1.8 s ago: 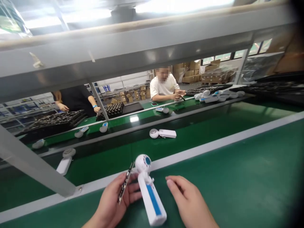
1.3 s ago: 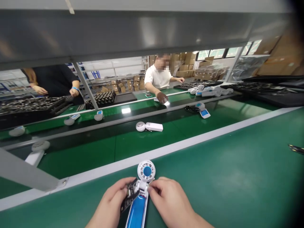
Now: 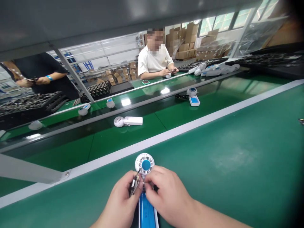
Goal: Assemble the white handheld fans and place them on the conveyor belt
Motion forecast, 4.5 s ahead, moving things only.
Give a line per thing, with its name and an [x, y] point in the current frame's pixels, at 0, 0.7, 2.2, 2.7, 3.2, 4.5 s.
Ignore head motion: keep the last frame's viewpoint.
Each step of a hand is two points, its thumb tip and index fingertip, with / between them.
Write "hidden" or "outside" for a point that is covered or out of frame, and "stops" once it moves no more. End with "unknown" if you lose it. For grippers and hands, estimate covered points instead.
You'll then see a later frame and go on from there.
white handheld fan with blue battery: [147, 190] [153, 182] [111, 118] stops
white handheld fan with blue battery: [128, 121] [128, 121] [82, 134] [122, 151] [141, 179] [150, 184]
left hand: [145, 179]/[145, 187] [141, 189]/[150, 177] [115, 127]/[114, 120] [111, 162]/[111, 157] [134, 183]/[134, 163] [145, 181]/[149, 174]
right hand: [150, 183]/[149, 190] [153, 181]/[155, 191] unknown

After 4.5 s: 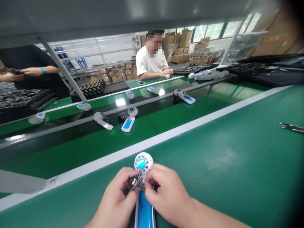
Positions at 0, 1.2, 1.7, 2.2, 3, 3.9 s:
white handheld fan with blue battery: [144, 190] [135, 174] [3, 158] stops
white handheld fan with blue battery: [129, 120] [129, 120] [99, 136] [138, 190] [142, 184] [156, 186]
left hand: [139, 187]/[144, 179] [140, 164]/[146, 155] [107, 144]/[105, 139] unknown
right hand: [151, 183]/[149, 189] [152, 172]/[149, 174] unknown

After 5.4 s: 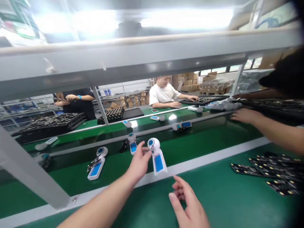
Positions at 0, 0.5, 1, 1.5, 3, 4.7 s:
white handheld fan with blue battery: [157, 156] [77, 168] stops
white handheld fan with blue battery: [133, 144] [132, 158] [158, 219] [160, 220] [165, 223] [85, 171]
white handheld fan with blue battery: [182, 126] [182, 126] [182, 126] [182, 126] [182, 126] [130, 142]
left hand: [147, 152]/[145, 144] [134, 167]/[130, 173] outside [144, 205]/[144, 205] [155, 224]/[163, 211] [133, 139]/[130, 138]
right hand: [172, 192]/[173, 178] [168, 195]/[164, 193] [167, 214]/[160, 216] [165, 218]/[161, 223] [166, 217]/outside [165, 207]/[159, 194]

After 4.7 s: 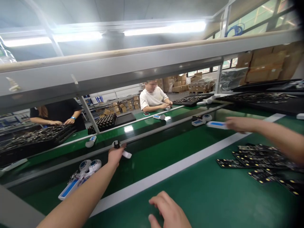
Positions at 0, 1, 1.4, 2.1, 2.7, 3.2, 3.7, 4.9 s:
white handheld fan with blue battery: [121, 151] outside outside outside [126, 183] [85, 178] stops
white handheld fan with blue battery: [202, 120] [202, 120] [202, 120] [202, 120] [202, 120] [172, 131] [165, 169] [165, 207]
left hand: [124, 146]/[122, 146] outside/[141, 211] outside/[153, 225] outside/[158, 225] [120, 175]/[117, 170] [170, 137]/[167, 133] [162, 180]/[164, 172] [153, 198]/[156, 194]
right hand: [158, 216]/[150, 203] outside outside outside [151, 224]/[148, 210] unknown

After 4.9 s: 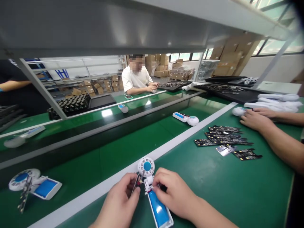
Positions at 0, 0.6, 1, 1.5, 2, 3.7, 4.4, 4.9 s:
white handheld fan with blue battery: [153, 193] [156, 187] [166, 184] [165, 182] [162, 181] [74, 150] [74, 150] [63, 160]
white handheld fan with blue battery: [186, 118] [186, 118] [186, 118] [186, 118] [186, 118] [145, 142] [152, 181] [154, 191]
left hand: [140, 187]/[143, 181] [144, 188]/[151, 181] [143, 192]/[152, 184] [144, 191]/[154, 184] [148, 196]/[160, 193] [135, 147]/[142, 132] [148, 208]/[144, 178] [72, 158]/[66, 161]
right hand: [157, 187]/[154, 191] [155, 185]/[152, 191] [155, 187]/[150, 192] [156, 187]/[154, 194] [156, 190]/[155, 198] unknown

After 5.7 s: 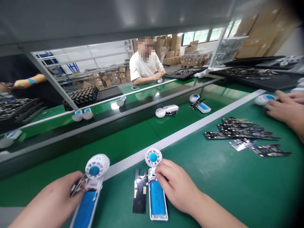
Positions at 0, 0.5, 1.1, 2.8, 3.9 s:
white handheld fan with blue battery: [90, 190] [99, 173] stops
white handheld fan with blue battery: [156, 184] [156, 184] [155, 192] [148, 173] [149, 187]
left hand: [84, 186]/[86, 186] [137, 187]/[134, 176] [146, 188]/[152, 183] [151, 181]/[154, 168] [146, 157]/[143, 163]
right hand: [159, 173]/[157, 181] [159, 172]/[158, 181] [156, 184]/[158, 193] unknown

